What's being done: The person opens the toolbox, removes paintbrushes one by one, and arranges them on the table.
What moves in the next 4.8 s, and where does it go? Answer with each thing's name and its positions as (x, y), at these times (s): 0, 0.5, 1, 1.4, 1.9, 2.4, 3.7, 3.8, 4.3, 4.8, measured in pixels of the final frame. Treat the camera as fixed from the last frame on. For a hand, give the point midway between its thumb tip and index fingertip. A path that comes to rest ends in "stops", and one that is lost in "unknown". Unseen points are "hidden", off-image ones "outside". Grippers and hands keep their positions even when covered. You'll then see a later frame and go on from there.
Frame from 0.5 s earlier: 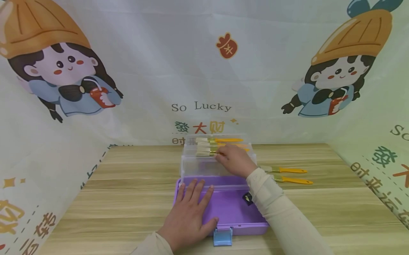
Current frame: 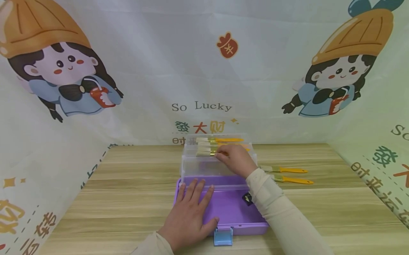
yellow-handled paintbrush: (222, 152) (222, 152) (231, 151) (256, 154) (288, 169) (291, 184) (290, 189) stops
right hand: (209, 154) (209, 153) (216, 152) (240, 154) (269, 169) (273, 182) (255, 153) (246, 149) (216, 147) (213, 151)

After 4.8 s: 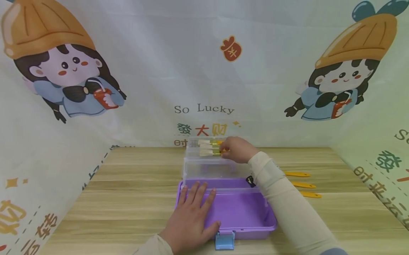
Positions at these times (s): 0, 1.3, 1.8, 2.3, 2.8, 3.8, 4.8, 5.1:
yellow-handled paintbrush: (224, 152) (225, 146) (234, 136) (259, 148) (291, 167) (298, 202) (312, 209) (312, 209)
right hand: (215, 153) (213, 149) (220, 137) (244, 147) (271, 165) (278, 198) (258, 161) (231, 144)

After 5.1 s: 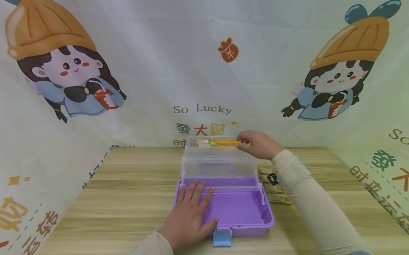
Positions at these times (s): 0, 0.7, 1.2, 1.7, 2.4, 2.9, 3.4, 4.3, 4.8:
yellow-handled paintbrush: (222, 145) (222, 145) (222, 145) (222, 145) (221, 143) (222, 140) (229, 137) (287, 176) (297, 206)
right hand: (229, 144) (211, 145) (211, 147) (210, 147) (209, 145) (210, 142) (218, 138) (270, 176) (278, 204)

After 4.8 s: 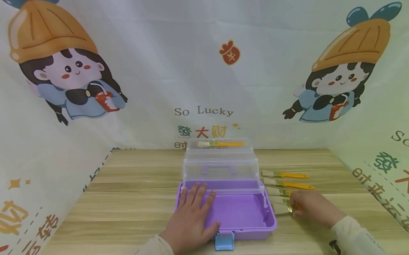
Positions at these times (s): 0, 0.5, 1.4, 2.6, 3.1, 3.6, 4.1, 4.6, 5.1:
yellow-handled paintbrush: (300, 209) (301, 213) (309, 209) stops
right hand: (280, 206) (282, 210) (232, 145) (211, 149) stops

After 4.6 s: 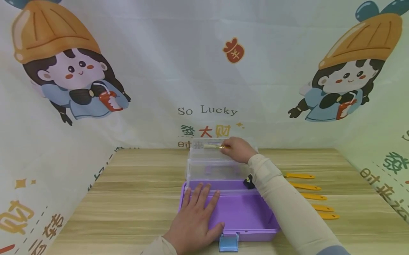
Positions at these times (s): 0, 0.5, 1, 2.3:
yellow-handled paintbrush: (228, 147) (227, 147) (228, 142) (312, 225)
right hand: (215, 148) (214, 147) (214, 143) (293, 223)

